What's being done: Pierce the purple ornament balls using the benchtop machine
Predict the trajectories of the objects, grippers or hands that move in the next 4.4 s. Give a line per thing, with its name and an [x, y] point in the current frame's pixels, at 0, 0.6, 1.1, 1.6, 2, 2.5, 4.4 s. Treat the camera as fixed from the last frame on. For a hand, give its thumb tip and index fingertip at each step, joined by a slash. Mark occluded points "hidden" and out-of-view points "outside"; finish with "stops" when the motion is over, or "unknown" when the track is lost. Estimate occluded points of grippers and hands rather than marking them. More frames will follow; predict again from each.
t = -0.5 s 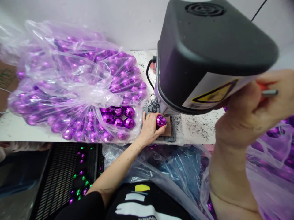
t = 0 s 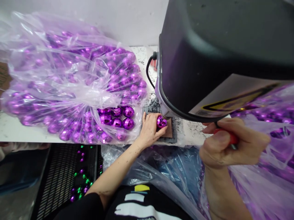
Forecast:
red-handled drill press lever: [226, 136] [227, 137] [234, 136] [227, 138] [224, 139] [216, 138] hidden
left hand: [165, 126]/[163, 117] [164, 126]/[161, 117] [164, 126]/[161, 117] [164, 127]/[162, 117] [166, 127]/[162, 117] [165, 126]/[160, 119] [145, 120]/[144, 110]
right hand: [216, 128]/[208, 124] [211, 126]/[206, 125] [217, 125]/[211, 121] [210, 127]/[206, 128] [207, 129]/[205, 130] [205, 134]/[198, 127] unknown

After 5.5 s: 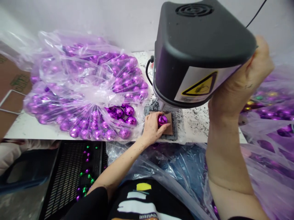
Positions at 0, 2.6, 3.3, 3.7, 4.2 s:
purple ornament ball: [163, 120] [161, 166] hidden hidden hidden
purple ornament ball: [131, 122] [131, 119] [151, 124] [155, 119] [161, 120]
left hand: [167, 124]/[162, 115] [138, 124]/[139, 117] [156, 127]/[152, 119] [160, 122]/[156, 113] [166, 124]/[162, 114]

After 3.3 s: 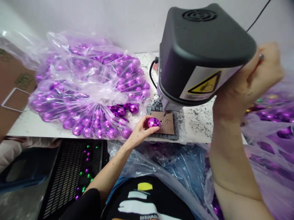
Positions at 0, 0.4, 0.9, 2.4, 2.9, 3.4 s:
red-handled drill press lever: hidden [251, 61] [250, 63] [217, 126] [213, 126] [223, 114]
purple ornament ball: [154, 123] [157, 118] [163, 120] stops
left hand: [158, 127]/[154, 119] [162, 121]/[158, 113] [168, 124]/[164, 114] stops

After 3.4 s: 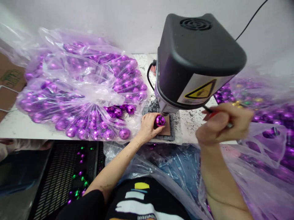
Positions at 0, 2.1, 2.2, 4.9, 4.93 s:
left hand: [164, 126]/[161, 116] [164, 124]/[160, 117] [163, 123]/[160, 117] [127, 136]/[132, 126] [127, 137]/[131, 127]

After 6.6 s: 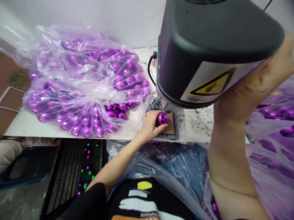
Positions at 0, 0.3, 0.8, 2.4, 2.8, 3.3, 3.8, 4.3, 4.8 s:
red-handled drill press lever: [280, 58] [280, 57] [223, 125] hidden [246, 80] [257, 65] [269, 47] [264, 92] [220, 126]
purple ornament ball: [163, 119] [162, 119] [163, 118] [159, 148] hidden hidden hidden hidden hidden
purple ornament ball: hidden hidden hidden hidden [132, 102] [152, 118] [160, 118] stops
left hand: [167, 124]/[163, 113] [168, 124]/[163, 113] [167, 124]/[163, 113] [165, 149]/[164, 127] [130, 106]/[132, 98] [156, 123]/[154, 113] [166, 122]/[161, 113] stops
right hand: [282, 33]/[232, 60] [277, 50]/[235, 68] [216, 119]/[210, 117] unknown

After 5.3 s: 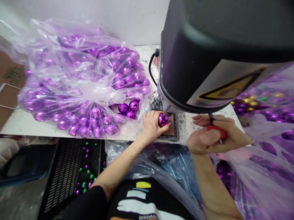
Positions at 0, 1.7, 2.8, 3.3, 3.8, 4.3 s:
red-handled drill press lever: [217, 132] hidden [287, 73] [289, 79] [236, 128] [225, 132]
purple ornament ball: [134, 106] [135, 103] [162, 118] stops
left hand: [168, 123]/[163, 116] [138, 105]/[134, 101] [165, 123]/[163, 113] [169, 126]/[164, 114] [168, 123]/[164, 115] [168, 124]/[164, 114]
right hand: [210, 129]/[205, 124] outside/[248, 68] outside/[247, 74] outside/[250, 75] [223, 123]/[218, 118] [210, 121]/[203, 123]

